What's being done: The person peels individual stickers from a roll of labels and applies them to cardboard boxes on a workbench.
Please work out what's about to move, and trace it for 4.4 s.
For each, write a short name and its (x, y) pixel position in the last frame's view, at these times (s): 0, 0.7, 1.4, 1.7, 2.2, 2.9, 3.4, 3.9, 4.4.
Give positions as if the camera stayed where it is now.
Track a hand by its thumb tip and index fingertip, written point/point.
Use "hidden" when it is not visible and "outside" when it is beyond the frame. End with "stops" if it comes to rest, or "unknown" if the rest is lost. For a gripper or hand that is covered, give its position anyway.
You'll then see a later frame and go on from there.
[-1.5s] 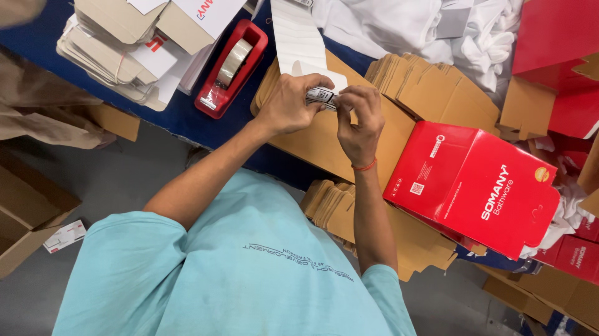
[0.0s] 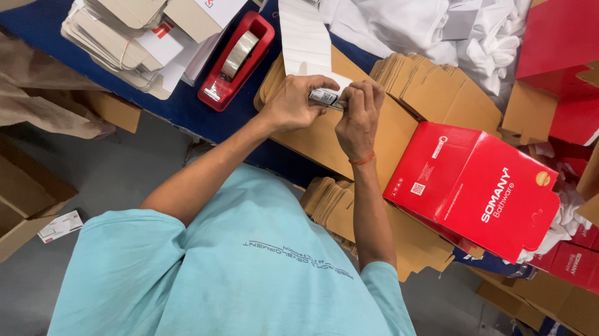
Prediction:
white strip of barcode labels: (309, 51) (306, 52) (312, 54) (309, 58) (308, 58) (315, 37) (297, 4) (321, 8) (316, 37)
small barcode sticker: (324, 96) (323, 95) (336, 113) (319, 118) (323, 108) (336, 97) (329, 104) hidden hidden
flat red and brown Somany box: (344, 123) (344, 123) (344, 123) (344, 123) (344, 123) (344, 123) (340, 119) (476, 164) (451, 183)
left hand: (323, 107)/(336, 88) (323, 104)/(335, 85) (310, 78)/(298, 42) (305, 86)/(289, 35) (305, 88)/(292, 35) (305, 84)/(298, 33) (288, 47)/outside (313, 63)/(287, 2) (314, 99)/(319, 48)
right hand: (348, 102)/(347, 97) (344, 98)/(344, 98) (337, 115)/(336, 108) (327, 117)/(320, 116) (329, 101)/(333, 87) (298, 135)/(318, 104) (302, 151)/(303, 134) (445, 216)/(476, 226) (444, 188)/(457, 192)

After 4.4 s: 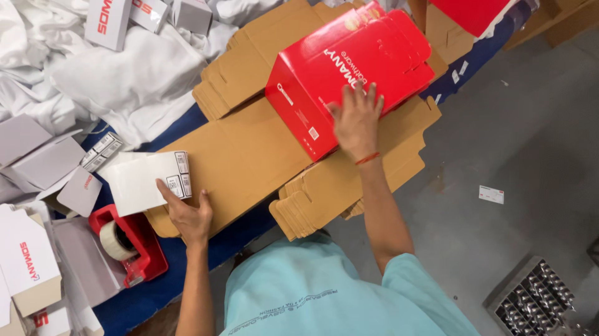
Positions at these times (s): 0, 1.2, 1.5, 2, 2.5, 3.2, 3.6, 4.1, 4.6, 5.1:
white strip of barcode labels: (145, 180) (132, 191) (129, 206) (97, 214) (96, 208) (97, 206) (98, 207) (89, 211) (77, 227) (89, 217)
small barcode sticker: hidden hidden hidden hidden hidden hidden (98, 246) (135, 208) (151, 208) (149, 209)
flat red and brown Somany box: (346, 79) (330, 67) (325, 69) stops
left hand: (203, 191)/(155, 180) (177, 199)/(148, 195) (162, 212)/(142, 207) (138, 224)/(126, 215) (137, 219)/(130, 211) (138, 217)/(127, 206) (145, 219)/(124, 206) (120, 224)/(72, 221) (105, 235)/(62, 237) (118, 229)/(70, 230)
right hand: (337, 101)/(349, 87) (301, 109)/(306, 78) (229, 158)/(218, 148) (140, 210)/(127, 212) (139, 211)/(130, 210) (137, 209)/(122, 214) (138, 204)/(130, 207) (165, 174)/(160, 176) (177, 184)/(167, 180) (172, 180)/(164, 183)

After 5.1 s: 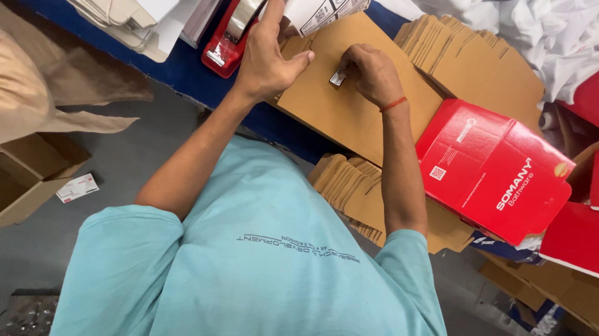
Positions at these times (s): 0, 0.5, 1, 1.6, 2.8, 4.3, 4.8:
white strip of barcode labels: (323, 13) (321, 14) (298, 17) outside (354, 24) (334, 12) (335, 11)
flat red and brown Somany box: (356, 89) (356, 89) (367, 92) (441, 117) (494, 185) stops
left hand: (311, 52)/outside (311, 52)/outside (315, 37)/(309, 9) (334, 34)/outside (345, 63)/(350, 27) (346, 57)/(357, 50) (346, 65)/(357, 47)
right hand: (350, 68)/(348, 63) (349, 59)/(364, 55) (289, 124)/(290, 90) (418, 169)/(440, 166) (447, 167)/(482, 159) (365, 63)/(367, 60) (368, 64)/(367, 65)

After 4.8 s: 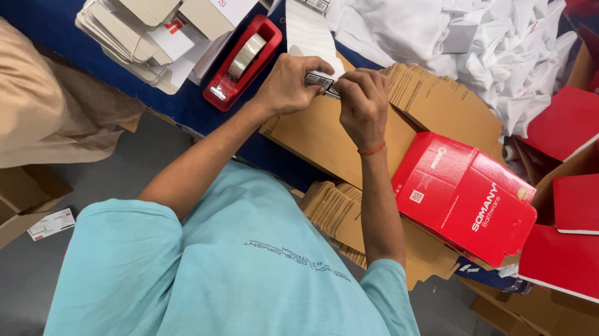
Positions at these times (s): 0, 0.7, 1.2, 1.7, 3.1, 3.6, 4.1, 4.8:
white strip of barcode labels: (312, 42) (319, 56) (314, 59) (309, 58) hidden (344, 56) (344, 54) (324, 53)
small barcode sticker: (323, 82) (365, 114) (343, 111) (325, 108) (343, 116) hidden hidden hidden
flat red and brown Somany box: (337, 131) (337, 131) (337, 131) (337, 131) (355, 123) (485, 204) (489, 219) (470, 194)
left hand: (322, 87)/(331, 71) (315, 79)/(311, 41) (317, 82)/(304, 38) (313, 82)/(297, 33) (304, 38)/(293, 38) (353, 116)/(356, 73) (341, 117)/(353, 79) (334, 89)/(343, 74)
right hand: (341, 85)/(339, 85) (375, 111)/(381, 107) (325, 112)/(322, 112) (325, 108)/(322, 98) (299, 150)/(295, 130) (491, 246)/(494, 251) (442, 197)/(463, 186) (355, 102)/(363, 86)

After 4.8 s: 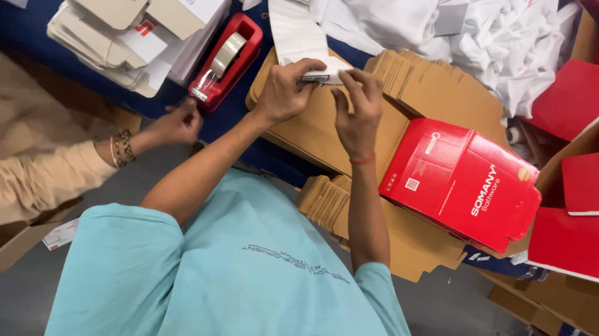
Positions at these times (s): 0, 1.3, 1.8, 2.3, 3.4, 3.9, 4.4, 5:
white strip of barcode labels: (301, 45) (293, 45) (299, 43) (293, 48) (308, 44) (315, 58) (311, 54) (309, 57)
small barcode sticker: hidden (328, 110) (322, 103) (320, 100) (335, 104) hidden hidden hidden
flat red and brown Somany box: (332, 117) (332, 117) (332, 117) (332, 117) (345, 114) (464, 173) (463, 191) (467, 202)
left hand: (315, 80)/(323, 65) (299, 66)/(291, 33) (301, 71)/(291, 32) (300, 69)/(291, 45) (321, 59)/(312, 36) (329, 110)/(328, 61) (326, 120)/(325, 75) (322, 125)/(325, 80)
right hand: (337, 92)/(342, 76) (334, 105)/(338, 102) (326, 101)/(327, 91) (319, 86)/(336, 80) (292, 133)/(287, 113) (473, 220)/(491, 225) (474, 203)/(495, 206) (441, 175)/(466, 163)

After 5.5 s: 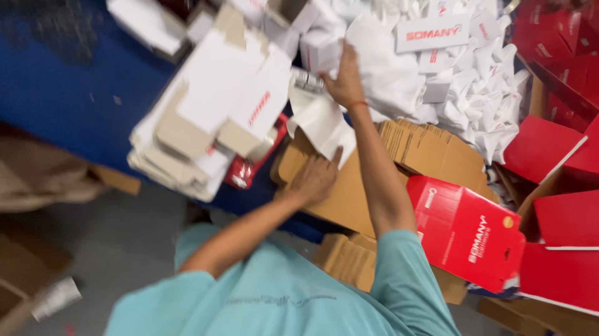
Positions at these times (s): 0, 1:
white strip of barcode labels: (321, 126) (333, 128)
right hand: (319, 71)/(345, 37) (445, 99)/(444, 91)

